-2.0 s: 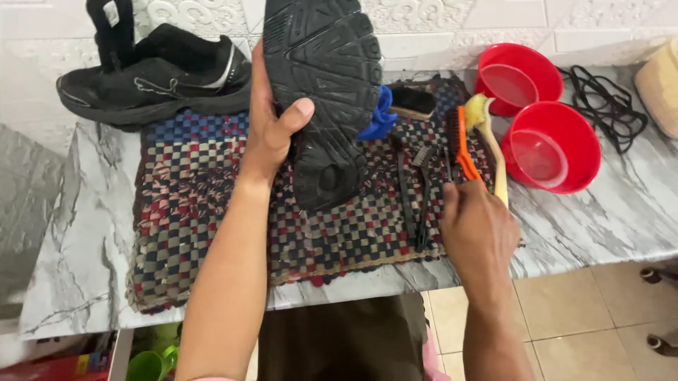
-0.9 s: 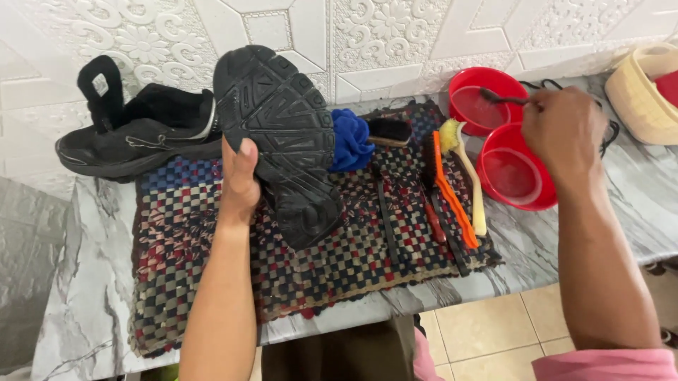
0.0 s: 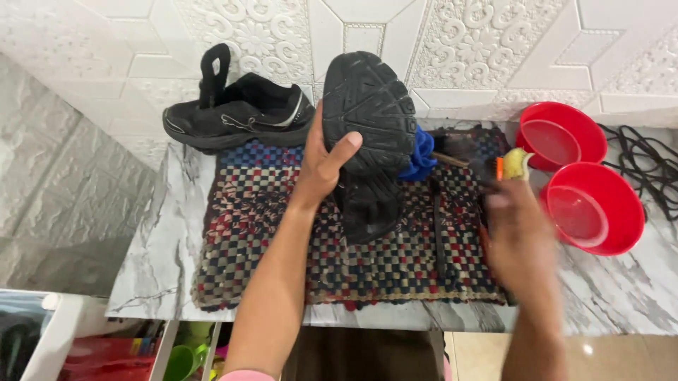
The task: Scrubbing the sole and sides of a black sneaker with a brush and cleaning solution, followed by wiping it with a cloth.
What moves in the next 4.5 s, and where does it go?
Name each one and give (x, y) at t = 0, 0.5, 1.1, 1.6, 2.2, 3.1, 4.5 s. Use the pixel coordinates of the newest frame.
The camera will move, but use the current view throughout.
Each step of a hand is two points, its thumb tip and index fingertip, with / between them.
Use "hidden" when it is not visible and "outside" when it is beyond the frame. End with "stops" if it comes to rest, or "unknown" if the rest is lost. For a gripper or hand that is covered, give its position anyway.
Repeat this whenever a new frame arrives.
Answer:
small black brush with gray bristles: (496, 188) (427, 164) (438, 167) (413, 161) (434, 175) (417, 194) (416, 189)
left hand: (356, 131)/(349, 89) (355, 133)/(356, 111) (349, 136)/(367, 121) (351, 130)/(370, 130) (344, 123)/(354, 148) (350, 124)/(358, 149) (361, 130)/(366, 151)
right hand: (499, 199)/(492, 190) (455, 187)/(417, 163) (497, 186)/(429, 155) (466, 174)/(401, 152) (465, 189)/(425, 169) (456, 224)/(416, 187) (442, 222)/(422, 181)

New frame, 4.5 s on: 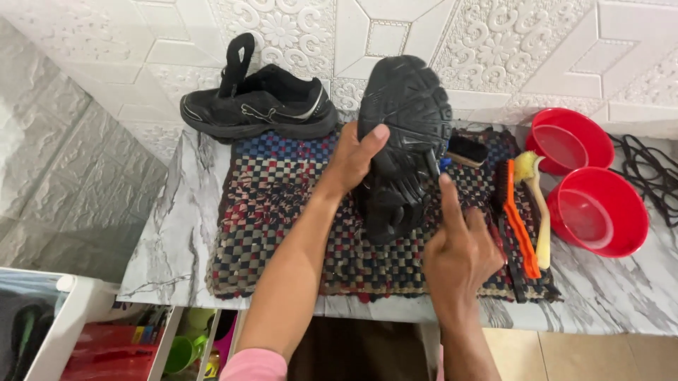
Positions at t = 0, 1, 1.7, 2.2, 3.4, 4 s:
small black brush with gray bristles: (442, 187) (605, 151) (626, 229) (527, 132) (492, 93) (472, 113)
left hand: (387, 128)/(389, 149) (395, 128)/(402, 95) (400, 131)/(393, 96) (414, 134)/(403, 92) (408, 138)/(408, 95) (410, 142)/(415, 111)
right hand: (465, 220)/(449, 179) (620, 161)/(607, 148) (643, 243)/(624, 230) (537, 135)/(529, 156) (487, 67)/(495, 99) (457, 90)/(475, 122)

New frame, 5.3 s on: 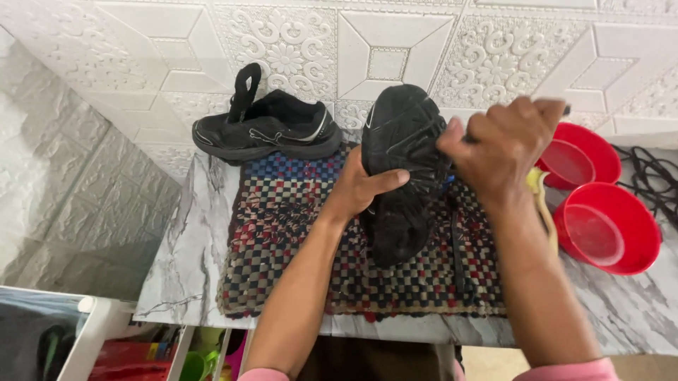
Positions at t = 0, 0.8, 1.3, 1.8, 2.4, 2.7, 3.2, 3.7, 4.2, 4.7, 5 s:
small black brush with gray bristles: (482, 138) (492, 94) (508, 74) (502, 78) (537, 73) (535, 89) (524, 100) (509, 109) (502, 129) (495, 148) (477, 158)
left hand: (408, 173)/(413, 135) (413, 171)/(411, 158) (413, 173)/(413, 153) (414, 173)/(410, 161) (412, 178)/(418, 149) (405, 176)/(411, 148) (388, 172)/(381, 127) (388, 172)/(397, 143) (382, 162)/(387, 146) (389, 156)/(393, 140) (393, 154)/(398, 136)
right hand: (462, 111)/(478, 146) (444, 86)/(473, 114) (445, 72)/(490, 103) (443, 77)/(486, 103) (538, 46)/(538, 89) (532, 65)/(540, 122) (521, 73)/(536, 122) (501, 81)/(509, 118) (497, 104)/(509, 142) (463, 128)/(491, 159) (433, 151)/(472, 166)

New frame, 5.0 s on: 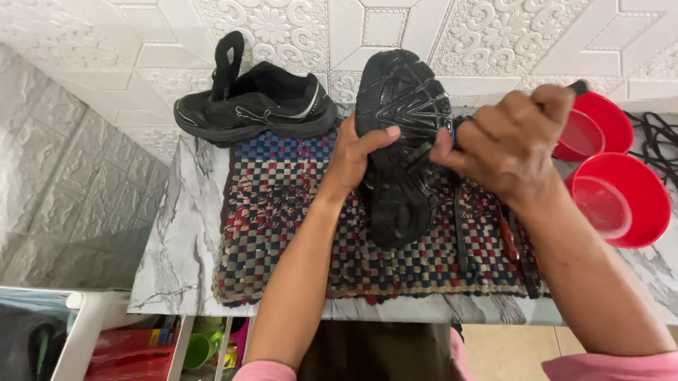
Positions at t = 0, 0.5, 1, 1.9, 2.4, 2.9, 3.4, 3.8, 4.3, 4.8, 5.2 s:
black sneaker: (400, 146) (405, 145) (399, 146) (391, 144) (387, 144) (389, 143) (391, 144) (387, 146) (386, 149) (381, 163) (387, 147)
small black brush with gray bristles: (487, 132) (486, 141) (488, 184) (526, 155) (491, 200) (483, 207) (483, 222) stops
blue cloth: (450, 131) (450, 131) (450, 131) (450, 131) (450, 131) (450, 131) (450, 131) (450, 131) (449, 111) (369, 90) (395, 183)
left hand: (395, 131)/(400, 110) (400, 130)/(403, 119) (395, 127)/(399, 115) (379, 134)/(384, 115) (371, 132)/(379, 114) (373, 130)/(382, 110) (371, 132)/(379, 112) (369, 136)/(377, 117) (310, 102)/(374, 96) (355, 110)/(351, 144) (351, 109)/(378, 138)
right hand: (439, 126)/(483, 141) (437, 145)/(482, 163) (448, 184)/(481, 194) (536, 141)/(547, 181) (495, 214)/(500, 197) (467, 214)/(487, 206) (511, 231)/(518, 239) (503, 220)/(511, 221) (452, 103)/(458, 99) (416, 15)/(409, 6) (386, 177)/(405, 145)

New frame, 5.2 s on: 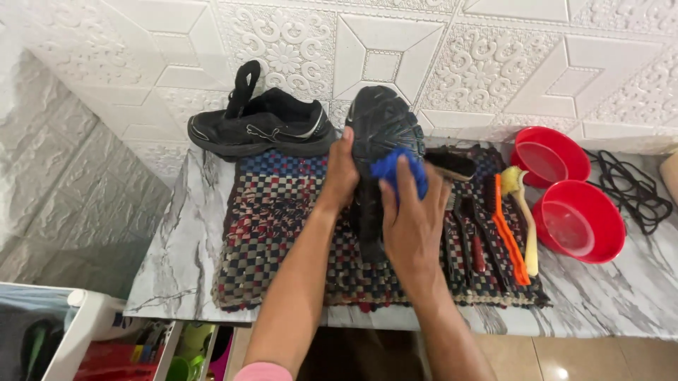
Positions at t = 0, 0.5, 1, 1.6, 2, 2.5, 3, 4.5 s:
black sneaker: (381, 164) (388, 144) (384, 170) (391, 169) (396, 169) (395, 167) (395, 159) (403, 166)
blue cloth: (399, 169) (382, 160) (434, 137) (391, 156) (474, 163) (429, 209) (400, 185) (505, 102)
left hand: (352, 130)/(374, 157) (357, 144)/(376, 144) (359, 135)/(376, 155) (372, 126)/(379, 155) (365, 128)/(376, 159) (363, 131)/(379, 154) (366, 134)/(381, 155) (383, 134)/(369, 159)
right hand: (384, 184)/(400, 158) (357, 168)/(368, 145) (425, 139)/(441, 134) (377, 168)/(377, 155) (459, 160)/(478, 139) (416, 208)/(428, 195) (385, 192)/(383, 164) (517, 106)/(555, 70)

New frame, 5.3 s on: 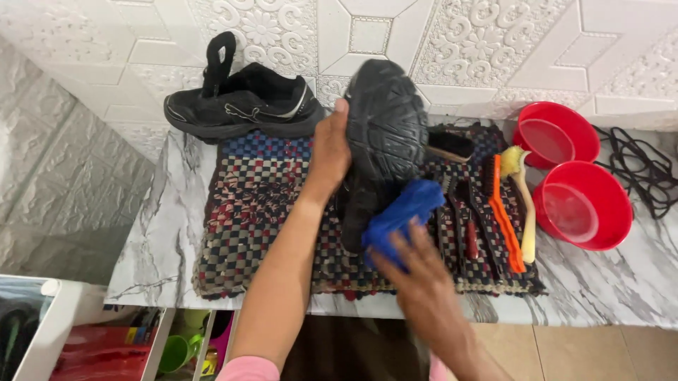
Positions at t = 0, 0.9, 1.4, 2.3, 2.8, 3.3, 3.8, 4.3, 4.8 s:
black sneaker: (383, 148) (360, 149) (368, 149) (373, 153) (413, 132) (423, 117) (408, 124) (403, 126) (386, 123)
blue cloth: (403, 220) (435, 146) (459, 134) (424, 202) stops
long black brush: (483, 230) hidden hidden hidden hidden hidden hidden hidden (545, 165)
left hand: (343, 103)/(366, 133) (355, 105)/(358, 74) (369, 110)/(375, 90) (382, 125)/(381, 90) (350, 125)/(363, 112) (404, 138)/(393, 132) (413, 147)/(396, 159) (390, 155)/(392, 124) (383, 139)/(383, 115)
right hand: (418, 275)/(368, 251) (452, 156)/(453, 121) (475, 126)/(491, 95) (423, 166)/(427, 151) (451, 123)/(444, 94) (449, 105)/(446, 75) (431, 115)/(419, 101) (478, 227)/(492, 231) (547, 180)/(564, 197)

